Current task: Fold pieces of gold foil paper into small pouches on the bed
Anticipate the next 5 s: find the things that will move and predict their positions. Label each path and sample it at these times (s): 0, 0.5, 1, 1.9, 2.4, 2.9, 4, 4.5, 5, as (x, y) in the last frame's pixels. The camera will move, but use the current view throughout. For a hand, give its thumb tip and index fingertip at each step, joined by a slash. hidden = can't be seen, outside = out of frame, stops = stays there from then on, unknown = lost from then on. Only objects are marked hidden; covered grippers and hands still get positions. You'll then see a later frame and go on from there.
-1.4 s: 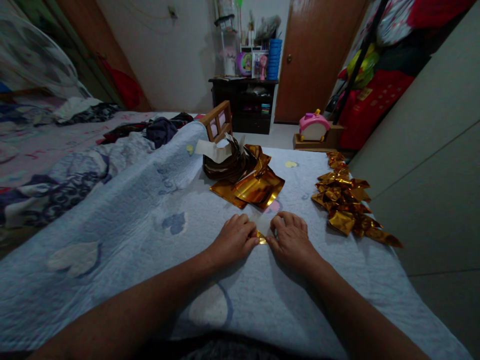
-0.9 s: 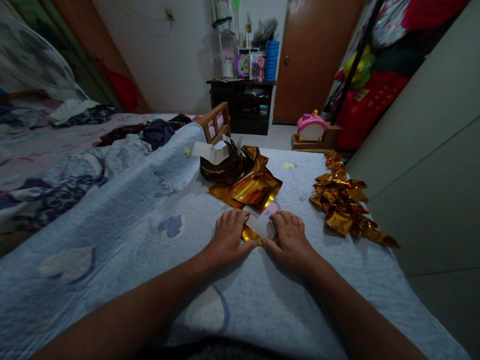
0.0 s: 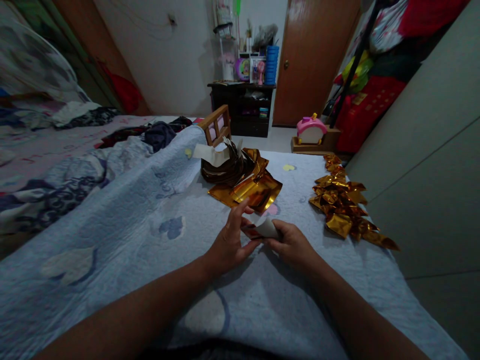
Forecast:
gold foil paper with white backing: (261, 229) (266, 233) (263, 246) (261, 247) (262, 246) (263, 246) (263, 246) (263, 246) (267, 244)
left hand: (258, 240)/(249, 201) (262, 233)/(265, 226) (262, 240)/(260, 224) (259, 238)/(262, 229) (263, 236)/(266, 233) (260, 239)/(260, 238) (259, 238)/(262, 238) (260, 239)/(262, 236) (263, 243)/(266, 239)
right hand: (264, 242)/(258, 237) (266, 233)/(266, 216) (268, 231)/(272, 236) (270, 231)/(269, 234) (270, 230)/(270, 231) (272, 232)/(269, 235) (269, 236)/(264, 241) (271, 240)/(263, 243) (278, 237)/(265, 235)

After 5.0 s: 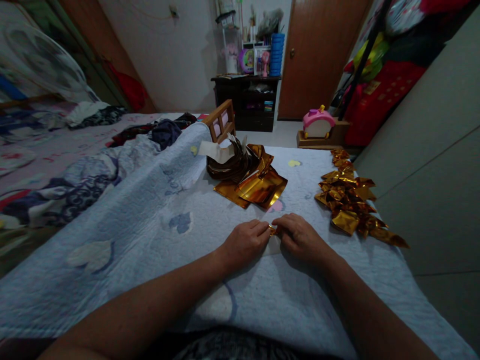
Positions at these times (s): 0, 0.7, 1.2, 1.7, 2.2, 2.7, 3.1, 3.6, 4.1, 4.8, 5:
gold foil paper with white backing: (272, 239) (273, 238) (274, 239) (274, 240) (268, 241) (264, 244) (265, 239) (262, 233) stops
left hand: (268, 238)/(272, 235) (267, 236)/(268, 236) (267, 236)/(270, 235) (267, 238)/(272, 234) (266, 232)/(271, 225) (266, 234)/(269, 225) (267, 226)/(261, 227) (263, 216)/(256, 218) (260, 226)/(262, 226) (259, 238)/(259, 240) (258, 240)/(259, 241)
right hand: (284, 233)/(270, 231) (286, 240)/(274, 240) (292, 244)/(278, 243) (291, 243)/(282, 249) (273, 230)/(276, 233) (275, 231)/(277, 236) (275, 228)/(271, 226) (275, 238)/(263, 225) (265, 246)/(263, 249) (267, 243)/(266, 245) (266, 239)/(265, 245)

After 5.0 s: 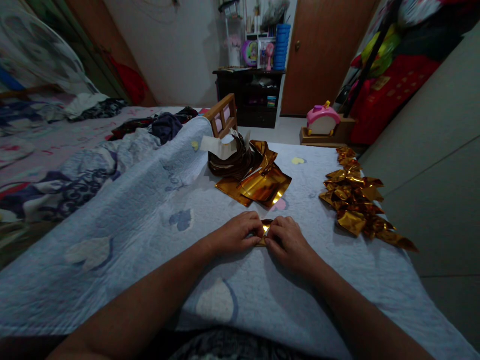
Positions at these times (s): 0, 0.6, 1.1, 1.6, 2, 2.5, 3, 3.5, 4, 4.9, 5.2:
left hand: (260, 240)/(261, 240) (263, 244)/(260, 241) (262, 244)/(260, 242) (265, 245)/(259, 241) (264, 246)/(259, 241) (263, 245)/(260, 242) (264, 243)/(261, 242) (266, 244)/(260, 241) (264, 245)/(261, 241) (265, 239)/(268, 241) (267, 240)/(271, 243)
right hand: (268, 239)/(267, 244) (267, 240)/(269, 245) (268, 239)/(270, 244) (268, 239)/(269, 244) (268, 238)/(269, 244) (268, 238)/(269, 244) (269, 238)/(269, 242) (266, 238)/(268, 235) (277, 239)/(275, 225) (282, 230)/(278, 234) (282, 234)/(275, 237)

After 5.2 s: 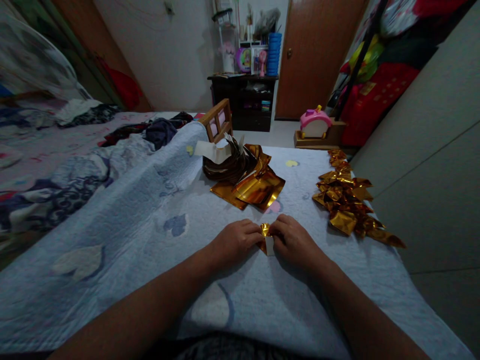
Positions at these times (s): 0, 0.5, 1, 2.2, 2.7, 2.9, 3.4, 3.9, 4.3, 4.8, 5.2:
gold foil paper with white backing: (266, 238) (265, 237) (266, 237) (268, 237) (266, 234) (266, 234) (264, 232) (264, 228) stops
left hand: (262, 242)/(266, 245) (264, 247)/(266, 246) (267, 260)/(267, 246) (260, 241)/(267, 238) (254, 239)/(268, 229) (256, 244)/(267, 229) (260, 249)/(265, 234) (261, 238)/(263, 236) stops
right hand: (277, 236)/(270, 239) (274, 249)/(268, 240) (275, 247)/(267, 239) (279, 239)/(268, 237) (277, 240)/(267, 233) (273, 242)/(266, 232) (271, 242)/(268, 235) (270, 241)/(268, 236) (270, 237)/(266, 233) (269, 234)/(267, 239) (268, 233)/(267, 237)

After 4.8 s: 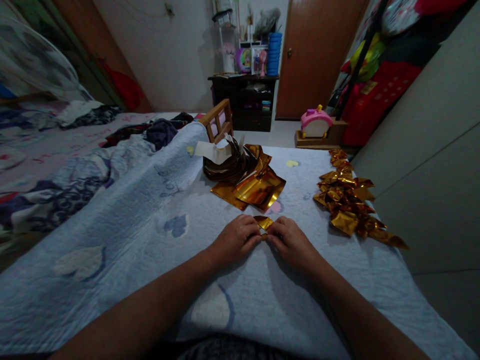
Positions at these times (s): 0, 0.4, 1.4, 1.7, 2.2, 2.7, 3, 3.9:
right hand: (269, 235)/(268, 240) (268, 234)/(268, 238) (272, 235)/(269, 234) (270, 234)/(270, 236) (270, 233)/(270, 234) (269, 234)/(265, 229) (275, 237)/(263, 221) (268, 238)/(266, 236)

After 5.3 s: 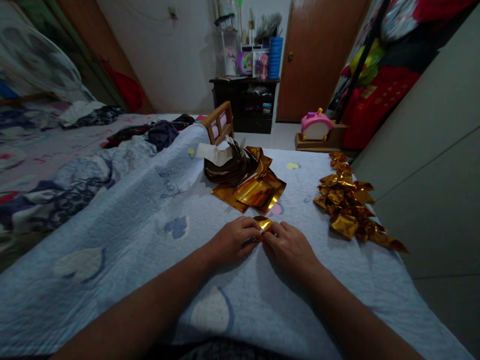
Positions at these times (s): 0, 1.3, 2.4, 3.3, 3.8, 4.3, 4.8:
left hand: (258, 241)/(263, 241) (263, 239)/(260, 241) (262, 237)/(264, 237) (258, 231)/(259, 233) (258, 230)/(256, 230) (258, 233)/(256, 232) (262, 233)/(262, 238)
right hand: (266, 239)/(263, 238) (269, 238)/(264, 238) (270, 238)/(265, 239) (274, 233)/(271, 236) (273, 231)/(270, 232) (272, 232)/(269, 230) (273, 232)/(269, 235)

